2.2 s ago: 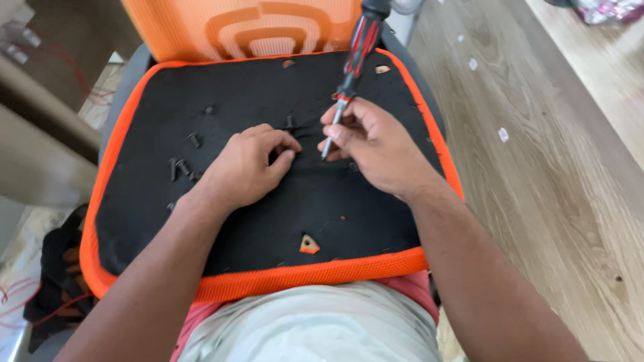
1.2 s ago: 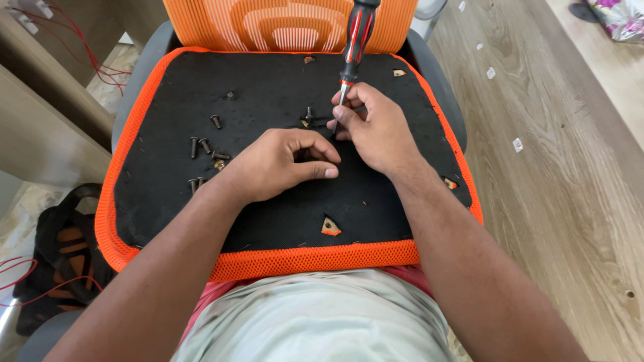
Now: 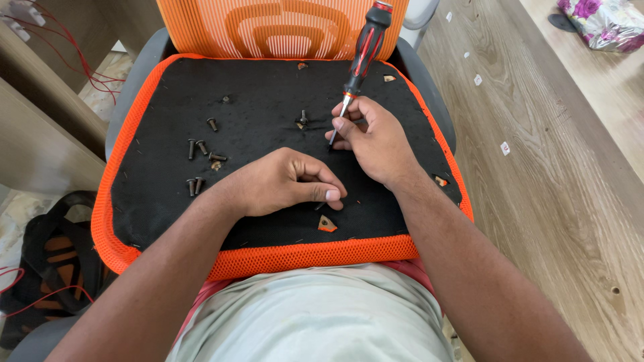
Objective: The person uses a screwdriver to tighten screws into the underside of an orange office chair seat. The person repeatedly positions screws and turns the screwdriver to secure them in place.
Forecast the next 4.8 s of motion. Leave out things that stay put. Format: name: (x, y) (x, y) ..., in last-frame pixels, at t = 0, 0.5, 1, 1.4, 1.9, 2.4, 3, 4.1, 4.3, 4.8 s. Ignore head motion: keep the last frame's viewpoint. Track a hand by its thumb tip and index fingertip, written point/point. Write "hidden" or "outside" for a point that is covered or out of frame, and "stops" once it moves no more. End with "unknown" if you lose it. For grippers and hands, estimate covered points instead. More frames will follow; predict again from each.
red and black screwdriver: (355, 78) (353, 79) (352, 78) (353, 79) (360, 76) (361, 78) (357, 81) (351, 84) (337, 98) (331, 103)
left hand: (336, 194)/(341, 195) (327, 189)/(330, 185) (335, 205)/(339, 198) (331, 216)/(334, 205) (332, 216)/(332, 202) (332, 224)/(323, 197) (333, 227)/(322, 209) (323, 217)/(342, 198) (330, 219)/(333, 206) (330, 217)/(326, 214)
right hand: (339, 119)/(335, 115) (337, 121)/(333, 118) (337, 121)/(333, 117) (337, 120)/(333, 116) (343, 120)/(336, 114) (347, 123)/(338, 118) (344, 127)/(335, 125) (337, 131)/(330, 127) (330, 149)/(322, 146) (325, 159)/(320, 156)

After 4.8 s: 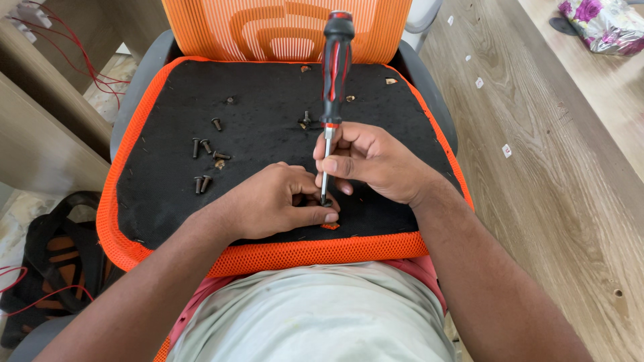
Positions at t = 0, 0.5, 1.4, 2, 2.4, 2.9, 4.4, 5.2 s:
red and black screwdriver: (332, 107) (333, 106) (341, 113) (334, 105) (331, 104) (343, 89) (283, 147) (276, 151)
dark metal screw: (326, 204) (327, 204) (315, 206) (329, 201) (328, 214) (327, 219) hidden hidden
left hand: (331, 220)/(327, 217) (334, 220)/(328, 218) (333, 226)/(325, 217) (334, 215)/(330, 214) (329, 209)/(335, 205) (332, 212)/(340, 205) (334, 213)/(336, 206) (332, 213)/(330, 205)
right hand: (326, 162)/(321, 159) (328, 157)/(321, 155) (328, 164)/(323, 162) (328, 162)/(326, 160) (326, 162)/(322, 156) (335, 132)/(332, 134) (316, 156)/(318, 156) (301, 165)/(321, 165)

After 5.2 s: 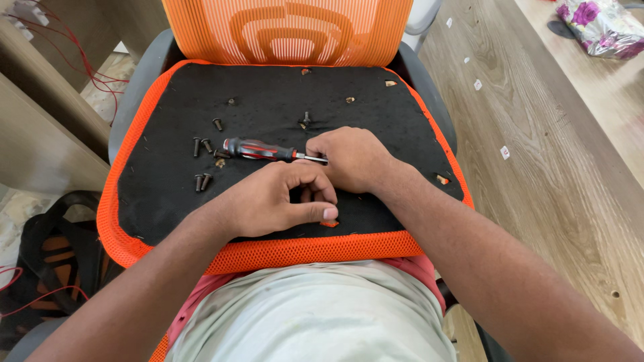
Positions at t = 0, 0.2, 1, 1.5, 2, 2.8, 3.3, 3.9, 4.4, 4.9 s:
left hand: (331, 216)/(329, 207) (332, 211)/(336, 208) (329, 213)/(344, 206) (331, 220)/(329, 208) (332, 216)/(344, 208) (328, 221)/(339, 198) (327, 220)/(326, 209) (327, 208)/(340, 209) stops

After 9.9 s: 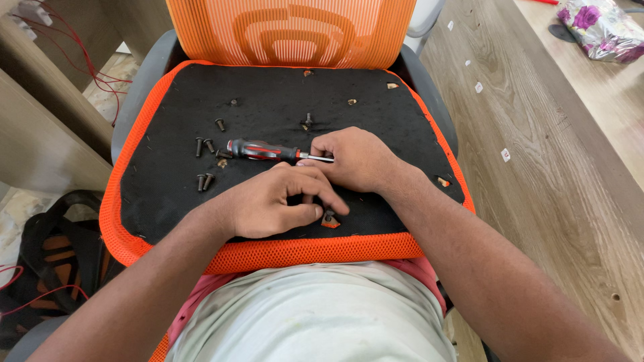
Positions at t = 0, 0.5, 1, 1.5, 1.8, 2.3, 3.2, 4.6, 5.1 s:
left hand: (326, 217)/(346, 213) (326, 218)/(333, 213) (325, 215)/(344, 208) (333, 224)/(336, 215) (329, 223)/(327, 210) (321, 213)/(338, 208) (331, 222)/(334, 212) (332, 228)/(331, 229) (327, 220)/(330, 222)

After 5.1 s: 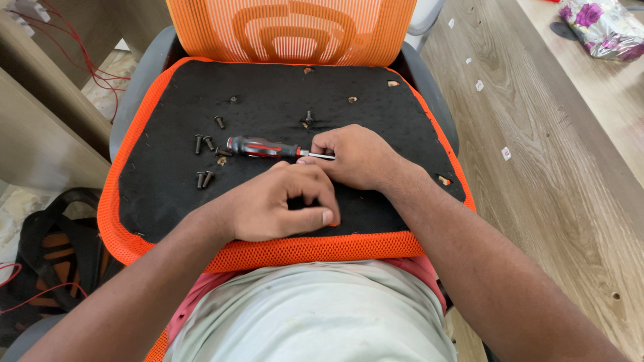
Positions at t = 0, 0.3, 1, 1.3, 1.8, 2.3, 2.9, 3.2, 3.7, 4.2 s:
red and black screwdriver: (281, 150) (280, 150) (304, 91) (292, 123) (327, 118) (333, 124) (331, 122) (327, 126) (326, 118) (326, 118)
left hand: (327, 219)/(331, 221) (329, 219)/(340, 216) (326, 199)/(331, 192) (330, 217)/(329, 209) (330, 213)/(323, 195) (332, 218)/(322, 200) (329, 225)/(317, 203) (330, 213)/(319, 206) (331, 214)/(320, 205) (332, 213)/(329, 205)
right hand: (302, 163)/(322, 165) (302, 162)/(321, 166) (331, 111)/(322, 130) (317, 167)/(308, 161) (323, 166)/(313, 156) (326, 176)/(319, 163) (328, 174)/(320, 163) (325, 175)/(317, 164) (326, 168)/(313, 164) (329, 163)/(317, 170)

